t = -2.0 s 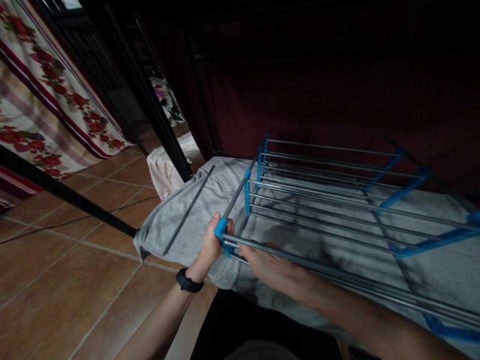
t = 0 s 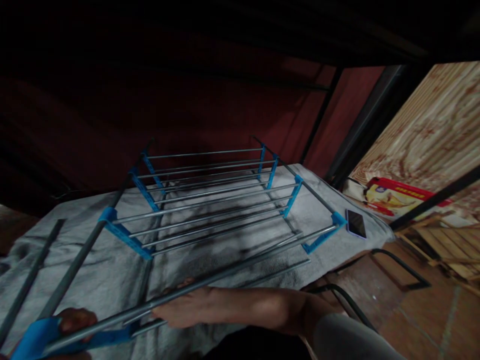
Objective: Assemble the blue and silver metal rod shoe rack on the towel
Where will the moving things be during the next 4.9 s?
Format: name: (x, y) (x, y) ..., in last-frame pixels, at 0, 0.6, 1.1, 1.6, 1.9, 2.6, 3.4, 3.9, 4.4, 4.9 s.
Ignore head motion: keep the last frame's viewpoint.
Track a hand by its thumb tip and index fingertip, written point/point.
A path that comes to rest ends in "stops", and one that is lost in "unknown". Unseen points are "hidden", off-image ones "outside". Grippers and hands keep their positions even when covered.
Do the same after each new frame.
blue and silver metal shoe rack: hidden hidden hidden hidden (233, 219) (230, 213) (214, 224) stops
bunch of silver metal rods: (214, 283) (210, 289) (208, 289) (225, 281) (245, 273) (247, 271) (234, 287) (223, 297) (229, 286) (233, 280)
right hand: (157, 318)/(159, 317) (146, 337)/(150, 333) (175, 317)/(171, 317) (192, 303)/(187, 301) (205, 299)/(200, 290) (238, 289)/(225, 287) (158, 359)/outside (63, 346)/(79, 338) (69, 348)/(83, 339) (225, 279)/(221, 275)

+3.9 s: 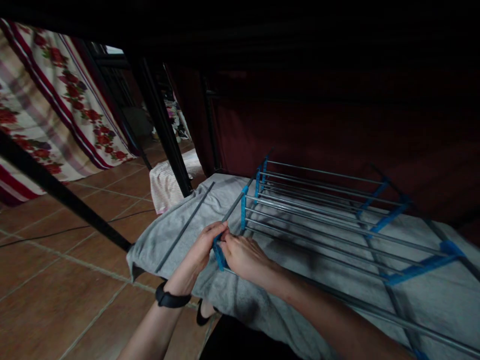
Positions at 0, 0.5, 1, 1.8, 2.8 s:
left hand: (228, 224)/(227, 234) (225, 223)/(225, 233) (206, 240)/(213, 241) (226, 264)/(226, 259) (227, 263)/(226, 258)
right hand: (223, 244)/(224, 246) (224, 247)/(224, 247) (291, 285)/(287, 278) (286, 294)/(278, 285) (285, 298)/(276, 289)

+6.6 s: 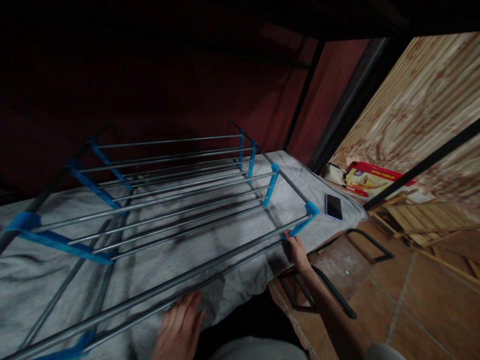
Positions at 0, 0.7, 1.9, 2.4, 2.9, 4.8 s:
left hand: (197, 318)/(202, 297) (241, 269)/(246, 263) (240, 271)/(247, 265) stops

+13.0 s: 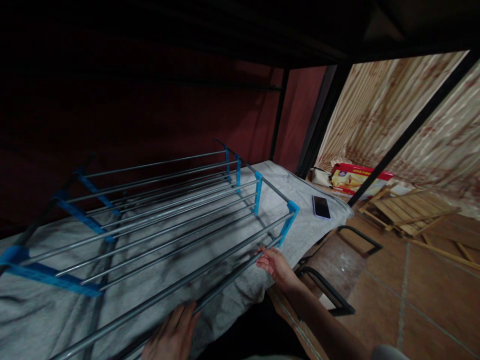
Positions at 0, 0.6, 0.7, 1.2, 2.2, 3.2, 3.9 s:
blue and silver metal shoe rack: (184, 220) (185, 226) (185, 227) (185, 224) (187, 229) stops
left hand: (186, 322)/(196, 305) (213, 294)/(220, 280) (214, 292)/(220, 278) (215, 289)/(220, 277) (228, 294)/(228, 278) outside outside
right hand: (262, 247)/(261, 251) (285, 238)/(283, 227) (285, 238)/(281, 228) (286, 240)/(282, 229) outside outside outside

